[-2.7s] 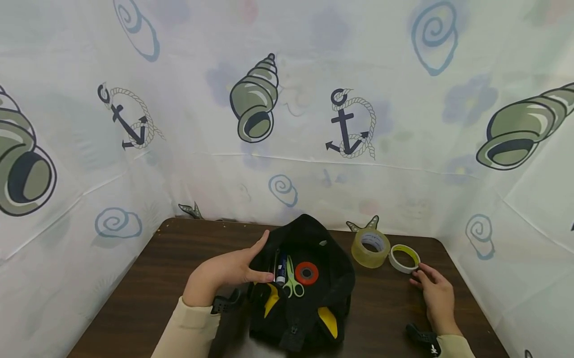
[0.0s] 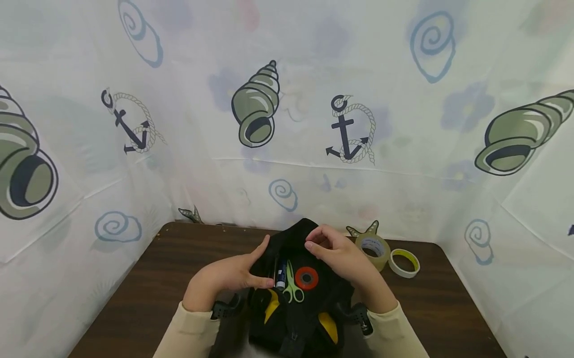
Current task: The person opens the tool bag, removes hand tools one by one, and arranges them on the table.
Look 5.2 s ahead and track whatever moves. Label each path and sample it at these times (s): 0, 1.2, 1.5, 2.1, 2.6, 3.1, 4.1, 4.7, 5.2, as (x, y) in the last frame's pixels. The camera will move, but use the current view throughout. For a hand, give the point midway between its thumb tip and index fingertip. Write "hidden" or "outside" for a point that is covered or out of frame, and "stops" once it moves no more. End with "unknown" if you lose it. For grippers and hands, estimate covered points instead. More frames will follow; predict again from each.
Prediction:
orange tape roll: (307, 277) (307, 277) (302, 275) (302, 274) (304, 269) (302, 266) (314, 261) (348, 264) (404, 261)
right hand: (299, 243) (290, 267) (295, 274) (296, 273) (296, 265) (294, 267) (308, 253) (344, 254) (407, 254)

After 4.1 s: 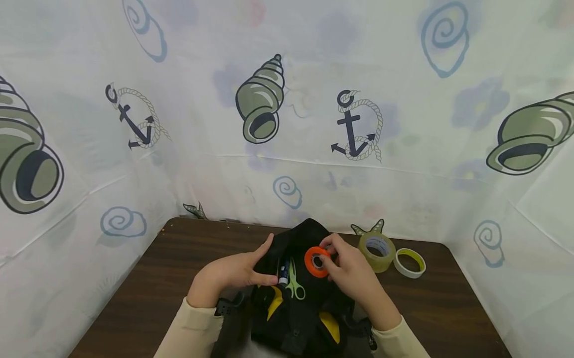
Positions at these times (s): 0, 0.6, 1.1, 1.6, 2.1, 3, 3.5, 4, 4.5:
orange tape roll: (317, 262) (352, 265) (410, 262) (454, 273) (444, 276) stops
right hand: (311, 252) (348, 253) (413, 255) (457, 275) (441, 274) stops

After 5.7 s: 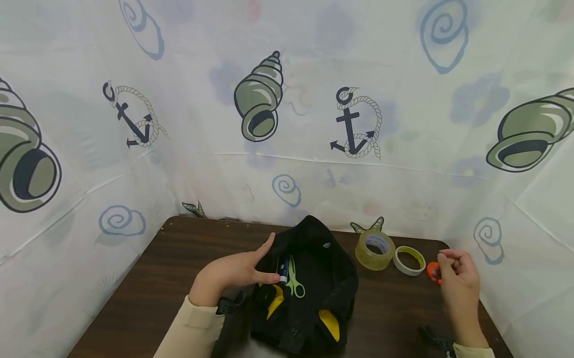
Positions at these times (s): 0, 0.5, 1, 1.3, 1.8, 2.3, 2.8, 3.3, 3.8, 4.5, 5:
right hand: (430, 252) (390, 256) (359, 243) (332, 239) (284, 250) (283, 255) (287, 263) (288, 265) (290, 263) (288, 268) (288, 271)

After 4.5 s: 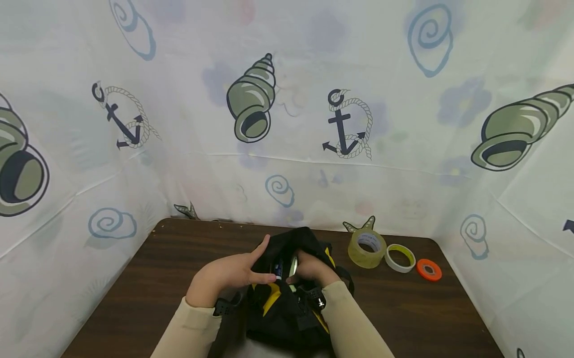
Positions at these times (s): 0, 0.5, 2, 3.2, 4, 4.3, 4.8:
light green scissors: (293, 270) (294, 273) (337, 254) (379, 295) (376, 300) stops
right hand: (282, 268) (282, 270) (331, 235) (365, 281) (365, 292) stops

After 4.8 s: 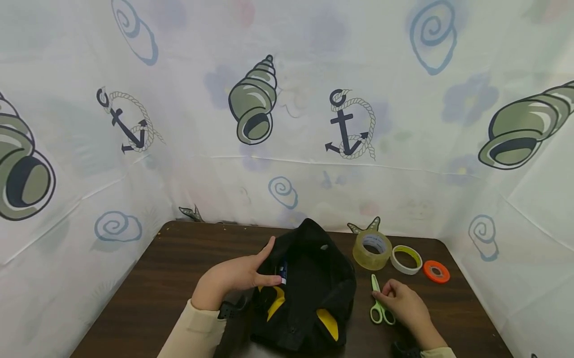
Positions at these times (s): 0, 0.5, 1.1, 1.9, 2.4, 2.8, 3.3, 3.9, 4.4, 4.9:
light green scissors: (378, 302) (362, 303) stops
right hand: (370, 295) (377, 287) (386, 267) (340, 259) (310, 251) (283, 251) (282, 259) (279, 263) stops

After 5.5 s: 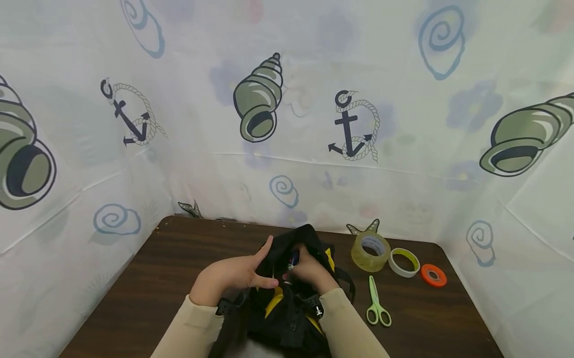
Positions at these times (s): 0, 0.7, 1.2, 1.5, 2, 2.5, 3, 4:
blue and white glue stick: (293, 261) (297, 262) (303, 262) (309, 265) (311, 273) (317, 277) (368, 284) (415, 301)
right hand: (282, 261) (286, 251) (291, 250) (297, 250) (302, 256) (309, 263) (366, 269) (410, 298)

